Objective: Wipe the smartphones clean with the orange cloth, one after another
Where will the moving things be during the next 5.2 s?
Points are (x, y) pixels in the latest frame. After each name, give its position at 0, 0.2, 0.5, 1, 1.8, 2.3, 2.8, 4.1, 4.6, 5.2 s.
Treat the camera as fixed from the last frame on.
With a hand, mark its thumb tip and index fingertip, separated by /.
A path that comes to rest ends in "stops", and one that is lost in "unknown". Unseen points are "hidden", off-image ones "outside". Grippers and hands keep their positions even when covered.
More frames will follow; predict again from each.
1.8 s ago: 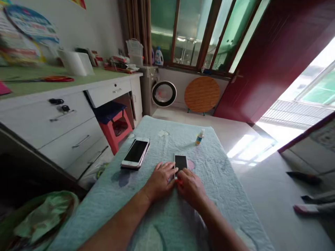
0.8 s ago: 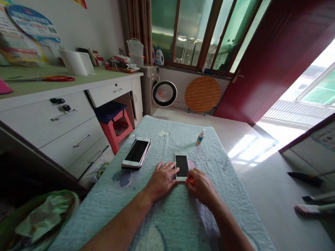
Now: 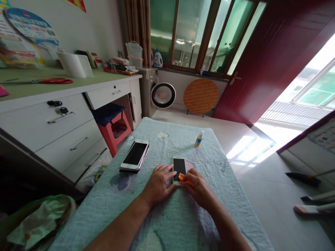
orange cloth: (183, 178) (182, 174) (181, 159) (175, 165) (182, 172) (184, 174) (179, 179) (179, 177) (182, 179) (182, 180)
right hand: (185, 182)/(183, 184) (184, 177)/(182, 181) (182, 160)/(179, 159) (177, 166)/(173, 169) (183, 173)/(179, 175) (186, 176)/(182, 178) (181, 181)/(178, 183) (184, 186)/(178, 181) (184, 183)/(178, 165) (182, 182)/(178, 182)

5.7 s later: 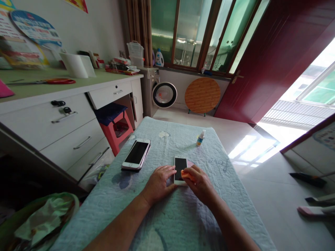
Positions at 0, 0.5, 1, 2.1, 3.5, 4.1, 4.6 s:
right hand: (185, 177)/(182, 175) (187, 178)/(182, 171) (185, 179)/(181, 178) (190, 185)/(184, 186) (188, 171)/(183, 170) (189, 180)/(186, 181) (188, 182)/(186, 181)

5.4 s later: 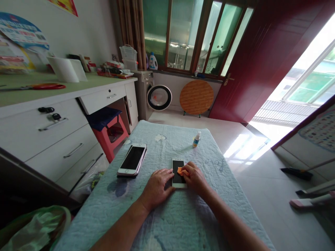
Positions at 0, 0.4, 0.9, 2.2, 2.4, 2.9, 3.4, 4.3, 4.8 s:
orange cloth: (182, 171) (181, 158) (177, 171) (178, 157) (185, 159) (187, 172) (184, 172) (186, 174) (188, 176)
left hand: (176, 188)/(176, 175) (176, 188)/(177, 175) (179, 189)/(178, 182) (175, 187)/(175, 189) (175, 187)/(176, 189) (176, 187)/(177, 187) (173, 186)/(177, 183) (177, 188)/(174, 173) (179, 187)/(174, 172)
right hand: (184, 174)/(182, 175) (182, 157)/(180, 159) (178, 171)/(175, 174) (179, 157)/(177, 160) (186, 160)/(184, 162) (187, 174)/(186, 176) (185, 175)/(182, 175) (186, 175)/(185, 178) (188, 172)/(187, 173)

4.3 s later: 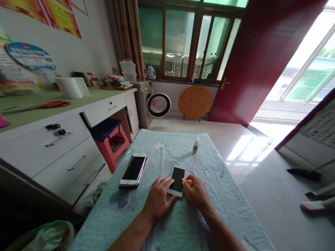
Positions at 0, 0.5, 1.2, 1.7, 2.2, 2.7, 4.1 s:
small white smartphone: (177, 181) (175, 180) (169, 174) (172, 176) (174, 176) stops
orange cloth: (187, 182) (189, 184) (188, 181) (187, 179) (186, 178) (179, 182) (179, 169)
left hand: (178, 197)/(175, 181) (180, 195)/(174, 181) (167, 183)/(164, 171) (170, 191)/(169, 172) (172, 192)/(170, 172) (175, 192)/(174, 177) (177, 193)/(173, 175)
right hand: (187, 183)/(186, 186) (188, 180)/(187, 180) (187, 178)/(186, 178) (186, 178)/(185, 179) (185, 179)/(183, 180) (180, 186)/(178, 187) (181, 171)/(178, 172)

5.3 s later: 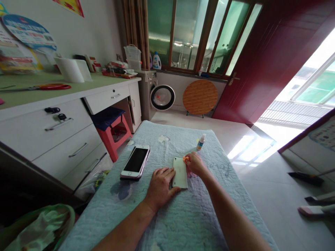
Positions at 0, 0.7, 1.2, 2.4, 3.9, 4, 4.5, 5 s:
orange cloth: (186, 159) (190, 189) (185, 164) (186, 160) (186, 159) (185, 161) (179, 177) (177, 160)
right hand: (187, 159)/(185, 161) (190, 190)/(188, 194) (185, 166)/(182, 165) (187, 160)/(186, 160) (185, 160)/(183, 160) (185, 162)/(182, 162) (182, 179)/(177, 180) (179, 157)/(176, 159)

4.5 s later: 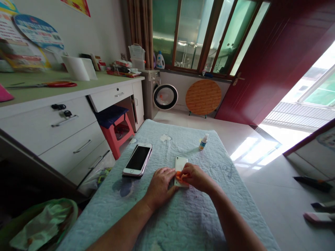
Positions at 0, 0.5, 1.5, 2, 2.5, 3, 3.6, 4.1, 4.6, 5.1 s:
orange cloth: (181, 176) (179, 159) (175, 182) (180, 158) (175, 160) (176, 177) (188, 190) (179, 188) (188, 189) (181, 189)
left hand: (180, 187)/(179, 172) (180, 187)/(180, 173) (178, 185)/(176, 168) (180, 188)/(180, 176) (179, 188)/(181, 176) (178, 185)/(175, 166) (171, 186)/(180, 174) (175, 182)/(181, 174) stops
right hand: (184, 179)/(178, 180) (181, 157)/(178, 159) (178, 186)/(174, 189) (180, 159)/(179, 160) (176, 161)/(173, 163) (176, 181)/(172, 181) (190, 191)/(185, 194) (180, 190)/(177, 186) (190, 189)/(189, 189) (182, 187)/(182, 187)

